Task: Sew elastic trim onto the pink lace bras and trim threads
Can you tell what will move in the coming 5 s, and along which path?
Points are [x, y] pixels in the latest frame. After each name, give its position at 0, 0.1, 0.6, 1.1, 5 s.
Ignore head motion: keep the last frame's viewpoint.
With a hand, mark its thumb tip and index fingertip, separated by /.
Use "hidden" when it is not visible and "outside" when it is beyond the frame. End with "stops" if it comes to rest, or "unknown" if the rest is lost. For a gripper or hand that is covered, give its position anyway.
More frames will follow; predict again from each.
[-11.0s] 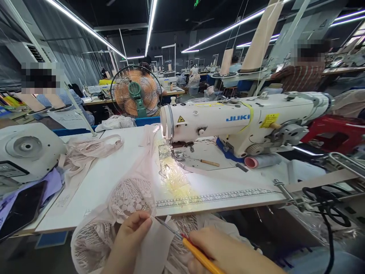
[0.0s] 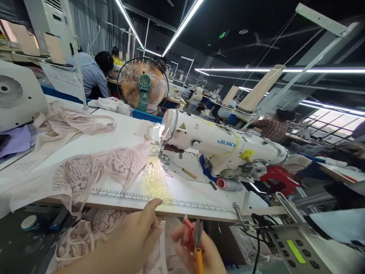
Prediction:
orange and red handled scissors: hidden [193, 234] [182, 218] [170, 239] [170, 246]
pink lace bra: [163, 251] [162, 252] [157, 250] [149, 245] [152, 248]
left hand: [154, 227]/[161, 204] [155, 229]/[162, 206] [154, 236]/[156, 235] [151, 221]/[143, 229] [153, 237]/[141, 238]

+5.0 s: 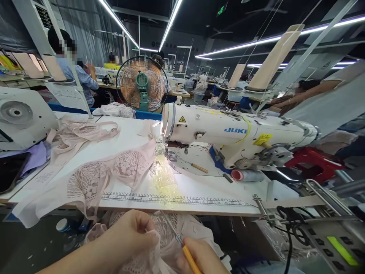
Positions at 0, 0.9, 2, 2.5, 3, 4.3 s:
orange and red handled scissors: [184, 246] outside outside outside outside [130, 262]
pink lace bra: [161, 251] outside outside outside outside outside
left hand: [161, 240]/[150, 241] [135, 229]/[128, 231] unknown
right hand: [176, 261]/[187, 265] outside outside outside outside outside/[139, 265]

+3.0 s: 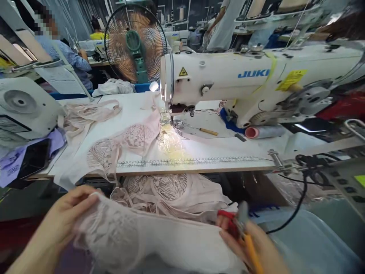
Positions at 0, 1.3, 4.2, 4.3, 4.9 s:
orange and red handled scissors: [242, 231] [148, 208] [222, 210] [221, 211] [227, 208]
pink lace bra: [151, 240] [119, 218] [183, 216] [193, 221] [209, 224]
left hand: [107, 195]/[103, 194] [112, 189]/[112, 190] unknown
right hand: [219, 228]/[223, 234] [156, 218]/[155, 209] [214, 215]/[218, 212] [214, 216]/[218, 214] [213, 212]/[219, 207]

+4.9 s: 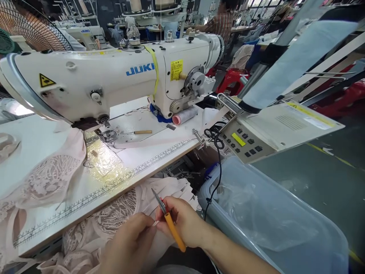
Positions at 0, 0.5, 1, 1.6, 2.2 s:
orange and red handled scissors: [167, 216] [169, 225] [168, 228] [172, 213] [165, 226]
pink lace bra: [154, 250] [148, 244] [140, 245] [142, 239] [139, 243]
left hand: [153, 227]/[155, 237] [141, 223]/[145, 233] [135, 220]/[139, 231] [133, 217]/[138, 225] [133, 216]/[136, 222]
right hand: [152, 235]/[161, 220] [169, 246]/[174, 225] [163, 246]/[174, 230] [162, 233]/[178, 216] [169, 236]/[169, 226]

